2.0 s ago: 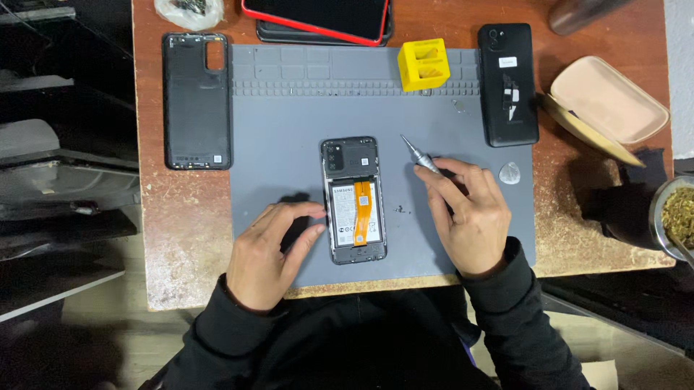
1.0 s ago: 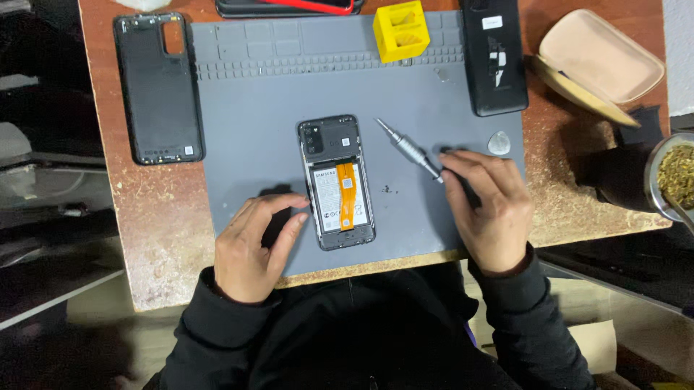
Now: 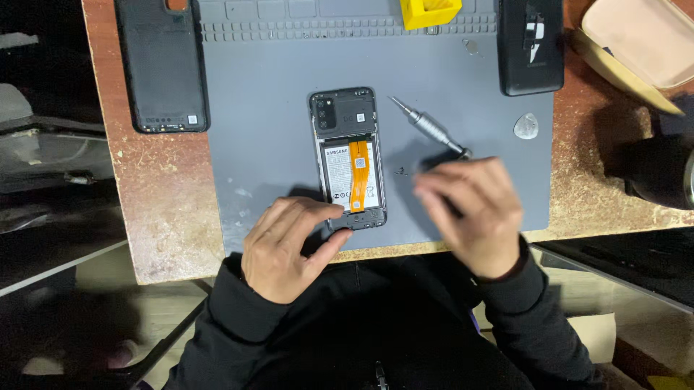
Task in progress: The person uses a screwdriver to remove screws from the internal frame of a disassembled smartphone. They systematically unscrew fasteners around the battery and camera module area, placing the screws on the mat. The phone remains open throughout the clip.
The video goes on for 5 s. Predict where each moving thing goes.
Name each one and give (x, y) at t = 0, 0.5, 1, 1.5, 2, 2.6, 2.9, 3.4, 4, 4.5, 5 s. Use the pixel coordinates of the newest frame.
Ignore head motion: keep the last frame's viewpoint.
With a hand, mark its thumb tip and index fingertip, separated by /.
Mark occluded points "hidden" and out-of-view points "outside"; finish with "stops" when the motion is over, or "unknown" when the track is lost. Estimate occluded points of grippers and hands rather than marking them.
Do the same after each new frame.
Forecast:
silver precision screwdriver: (433, 129) (433, 129) (433, 129) (433, 129) (433, 129) (441, 107) (452, 132) (473, 126) (491, 163) (477, 164) (472, 171)
left hand: (349, 229)/(341, 212) (347, 226)/(338, 207) (353, 232)/(332, 196) (350, 224)/(329, 189) (204, 242)/(268, 123) (397, 247)/(398, 187) (382, 227)/(380, 179) (385, 228)/(383, 181) (380, 220)/(384, 181) (380, 222)/(381, 191) (378, 220)/(380, 191)
right hand: (419, 184)/(419, 181) (386, 217)/(377, 216) (380, 221)/(376, 212) (377, 221)/(377, 207) (514, 209)/(435, 123) (434, 163)/(439, 126) (442, 148)/(457, 120) (479, 140)/(475, 126) (464, 166)/(472, 151) (464, 163)/(461, 161) (458, 172)/(453, 166)

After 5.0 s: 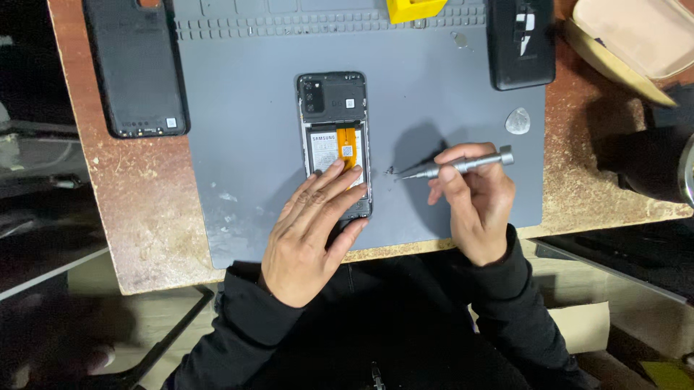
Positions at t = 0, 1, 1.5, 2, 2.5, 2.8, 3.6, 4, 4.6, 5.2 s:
silver precision screwdriver: (461, 166) (406, 208) (406, 210) (409, 208) (410, 212) (409, 213) (408, 219) (407, 223) (401, 221) (383, 220)
opened smartphone with exposed battery: (334, 146) (330, 148) (331, 148) (332, 147) (332, 148) (330, 148) (329, 149) (329, 150) (328, 150) (320, 153)
left hand: (365, 219)/(366, 189) (345, 218)/(335, 186) (347, 217)/(337, 187) (348, 218)/(338, 186) (348, 217)/(338, 187) (348, 217)/(338, 187) (346, 219)/(336, 188) (346, 220)/(336, 187) (346, 219)/(336, 188) (351, 221)/(345, 214)
right hand: (446, 167)/(442, 161) (392, 217)/(388, 202) (393, 217)/(387, 205) (395, 217)/(391, 204) (394, 219)/(390, 206) (394, 220)/(389, 207) (391, 223)/(389, 212) (390, 228)/(385, 214) (377, 226)/(386, 211) (348, 217)/(371, 215)

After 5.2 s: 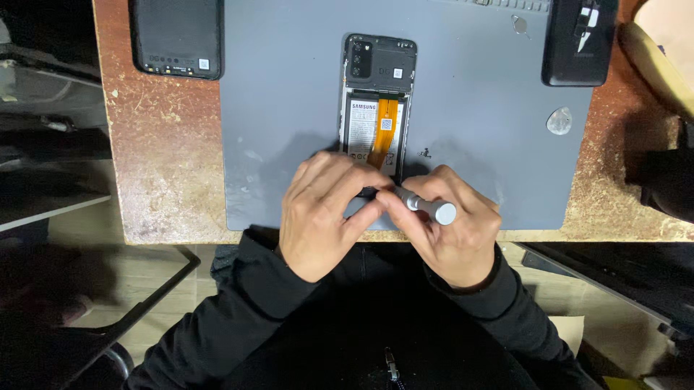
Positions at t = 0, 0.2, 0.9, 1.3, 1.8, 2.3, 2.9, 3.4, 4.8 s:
silver precision screwdriver: (416, 202) (412, 201) (411, 201) (411, 201) (414, 199) (410, 205) (400, 207) (411, 198) (501, 161)
left hand: (392, 195)/(382, 188) (389, 194)/(383, 185) (391, 198)/(390, 172) (388, 194)/(387, 169) (384, 195)/(380, 182) (389, 197)/(389, 176) (387, 207)/(388, 177) (380, 194)/(391, 169) (355, 182)/(350, 166)
right hand: (383, 193)/(408, 194) (392, 218)/(404, 174) (380, 204)/(409, 190) (377, 200)/(409, 189) (380, 207)/(396, 174) (379, 211)/(397, 190) (373, 209)/(385, 191) (381, 213)/(396, 184) (487, 155)/(484, 159)

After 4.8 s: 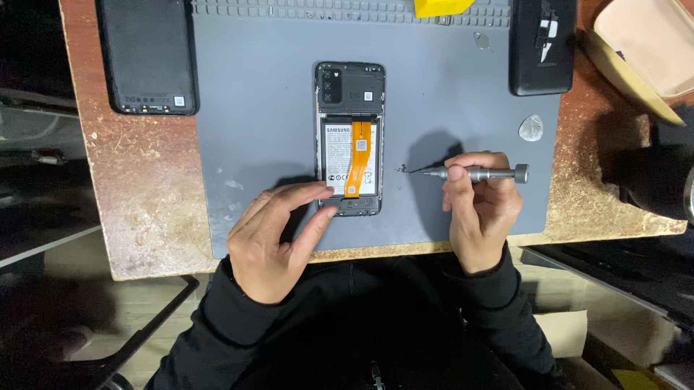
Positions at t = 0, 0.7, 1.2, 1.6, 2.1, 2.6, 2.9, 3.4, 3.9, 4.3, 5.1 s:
silver precision screwdriver: (473, 173) (423, 189) (399, 185) (399, 183) (397, 182) (397, 181) (396, 180) (396, 179) (395, 175) (393, 171) (393, 169)
left hand: (330, 205)/(323, 191) (312, 201)/(313, 190) (314, 199)/(315, 192) (315, 201)/(316, 192) (322, 205)/(323, 195) (325, 203)/(328, 197) stops
right hand: (458, 168)/(457, 172) (397, 188)/(399, 188) (372, 183)/(381, 192) (370, 182)/(384, 197) (368, 181)/(381, 197) (365, 182)/(379, 192) (364, 181)/(378, 192) (364, 180)/(379, 189) (362, 177)/(378, 185) (360, 173)/(376, 182) (364, 171)/(376, 178)

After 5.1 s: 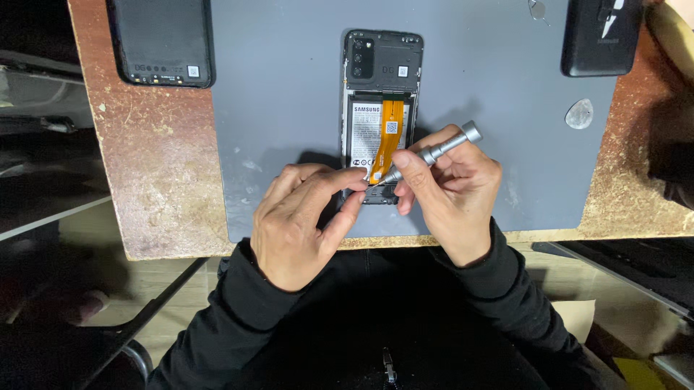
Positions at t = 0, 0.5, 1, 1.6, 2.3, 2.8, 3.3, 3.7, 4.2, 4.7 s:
silver precision screwdriver: (429, 155) (431, 155) (429, 151) (430, 152) (432, 161) (431, 166) (431, 171) (435, 179) (431, 181) (418, 180)
left hand: (355, 188)/(360, 177) (356, 189)/(357, 177) (356, 187)/(356, 177) (356, 186)/(356, 176) (352, 191)/(356, 182) (341, 195)/(343, 180) (352, 185)/(352, 165) (350, 179)/(355, 161) (348, 183)/(351, 162) (379, 194)/(369, 175)
right hand: (397, 155)/(409, 163) (397, 154)/(412, 165) (397, 152)/(407, 160) (400, 151)/(409, 157) (404, 161)/(410, 157) (409, 163)/(413, 169) (409, 166)/(414, 170) (411, 171)/(419, 176) (406, 173)/(414, 173) (375, 180)/(405, 177)

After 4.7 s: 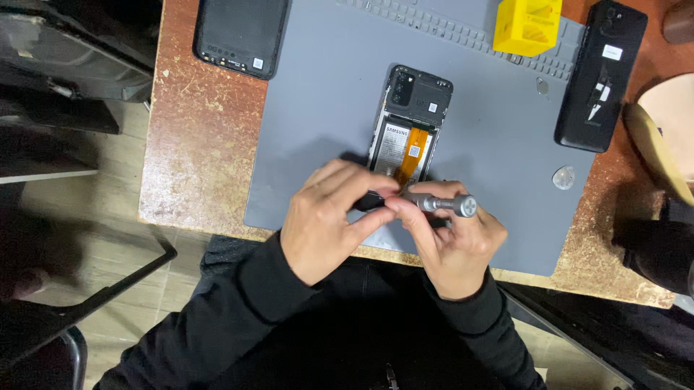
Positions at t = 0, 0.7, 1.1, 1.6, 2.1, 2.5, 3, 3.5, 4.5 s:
silver precision screwdriver: (432, 203) (418, 217) (427, 228) (421, 215) (430, 221) (429, 219) (422, 216) (432, 214) (518, 199)
left hand: (397, 207)/(392, 189) (395, 210)/(392, 191) (399, 212)/(400, 199) (414, 228)/(411, 187) (396, 212)/(412, 183) (402, 214)/(406, 183) (403, 215)/(405, 190) (403, 212)/(408, 188) (367, 212)/(366, 191)
right hand: (393, 196)/(421, 198) (393, 211)/(417, 202) (384, 227)/(421, 201) (406, 216)/(420, 210) (394, 210)/(434, 217) (386, 211)/(434, 218) (404, 218)/(420, 201) (392, 210)/(436, 207) (488, 198)/(499, 188)

